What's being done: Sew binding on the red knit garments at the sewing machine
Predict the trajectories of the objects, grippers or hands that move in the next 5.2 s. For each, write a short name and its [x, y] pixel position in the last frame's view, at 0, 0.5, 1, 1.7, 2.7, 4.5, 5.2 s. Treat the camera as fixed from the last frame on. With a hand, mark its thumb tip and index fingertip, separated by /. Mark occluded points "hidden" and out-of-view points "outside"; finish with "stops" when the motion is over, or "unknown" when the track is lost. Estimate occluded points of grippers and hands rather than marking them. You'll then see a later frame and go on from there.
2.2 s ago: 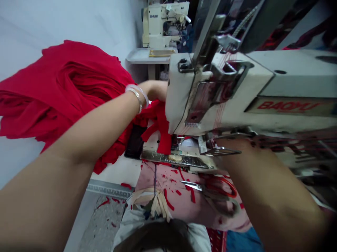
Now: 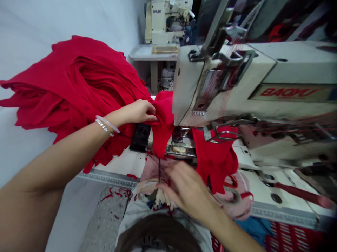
left hand: [157, 119]/[151, 120] [130, 102]/[124, 100] [108, 77]/[118, 77] [170, 153]/[177, 144] [171, 151]/[177, 142] [128, 134]/[129, 134] [167, 151]/[175, 143]
right hand: [158, 180]/[163, 173] [196, 167]/[208, 153] [295, 192]/[286, 189] [190, 153]/[187, 144] [183, 154]/[179, 144] unknown

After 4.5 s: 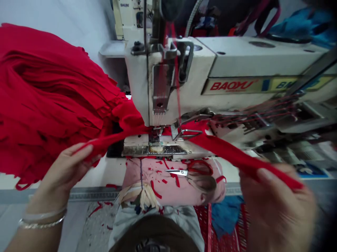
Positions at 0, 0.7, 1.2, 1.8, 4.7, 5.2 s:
red knit garment: [134, 125] [133, 119] [133, 117] [133, 121] hidden hidden
red knit garment: hidden hidden hidden hidden [131, 110] [135, 131]
left hand: [97, 143]/[99, 143] [143, 154]/[151, 145] [147, 155]/[154, 144] [146, 151]/[152, 143] [108, 127]/[119, 120] [131, 157]/[128, 155]

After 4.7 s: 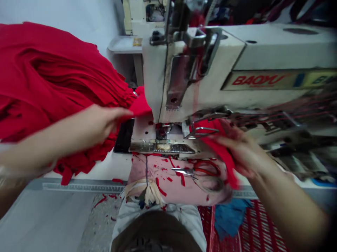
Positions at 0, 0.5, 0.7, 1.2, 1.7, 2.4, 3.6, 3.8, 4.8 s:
red knit garment: [141, 106] [144, 128] [143, 130] [143, 121] [142, 121] [142, 121] [141, 117] [142, 117] [139, 117]
left hand: [118, 122]/[128, 116] [139, 153]/[136, 151] [124, 153]/[123, 154] [154, 139]/[159, 138] [155, 152]/[161, 143] [155, 151]/[162, 141] [136, 138]/[129, 145] [114, 136]/[111, 135] [154, 152]/[161, 143]
right hand: [210, 130]/[210, 119] [195, 155]/[192, 152] [213, 167]/[203, 157] [173, 152]/[167, 148] [168, 154]/[163, 143] [167, 151]/[163, 142] [196, 148]/[204, 146] [214, 158]/[219, 163] [174, 154]/[170, 143]

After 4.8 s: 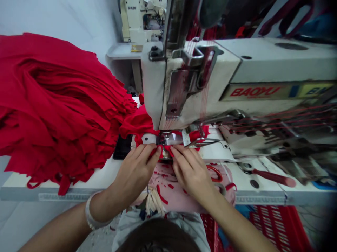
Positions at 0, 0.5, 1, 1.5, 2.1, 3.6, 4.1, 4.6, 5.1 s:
right hand: [174, 160]/[170, 150] [168, 162]/[165, 151] [168, 157]/[164, 146] [168, 151]/[162, 148] [169, 153]/[163, 145] unknown

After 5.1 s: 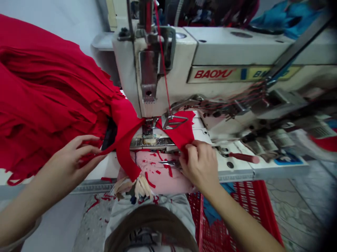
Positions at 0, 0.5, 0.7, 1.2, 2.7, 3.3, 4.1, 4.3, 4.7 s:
red knit garment: [127, 126] [123, 126] [123, 117] [123, 117] [126, 115] stops
left hand: [103, 157]/[104, 155] [31, 132]/[54, 100] [143, 139]/[149, 134] [140, 147]/[146, 138] [137, 140]/[147, 133] [137, 137]/[133, 128] [146, 140]/[151, 139] [140, 143]/[145, 137] [141, 146]/[147, 138]
right hand: [185, 151]/[187, 148] [242, 156]/[235, 164] [160, 147]/[153, 142] [153, 150]/[145, 139] [155, 139]/[149, 134] [165, 139]/[165, 130] [154, 144]/[150, 140] [162, 145]/[156, 136] [154, 149]/[150, 136]

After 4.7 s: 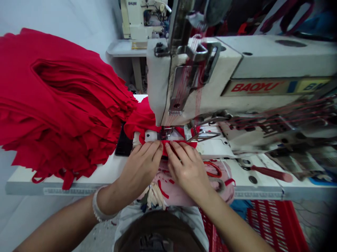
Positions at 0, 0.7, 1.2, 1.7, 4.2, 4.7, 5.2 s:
red knit garment: hidden hidden hidden hidden [143, 112] [141, 131] [140, 132]
left hand: [157, 155]/[162, 146] [157, 152]/[163, 143] [157, 150]/[164, 143] [154, 149]/[163, 141] [129, 122]/[125, 120] [103, 155]/[110, 151] [113, 108]/[132, 102]
right hand: [170, 158]/[166, 145] [169, 153]/[164, 142] [168, 147]/[162, 143] [172, 148]/[164, 140] [216, 135]/[211, 131] [224, 179]/[216, 175] [184, 160]/[178, 153]

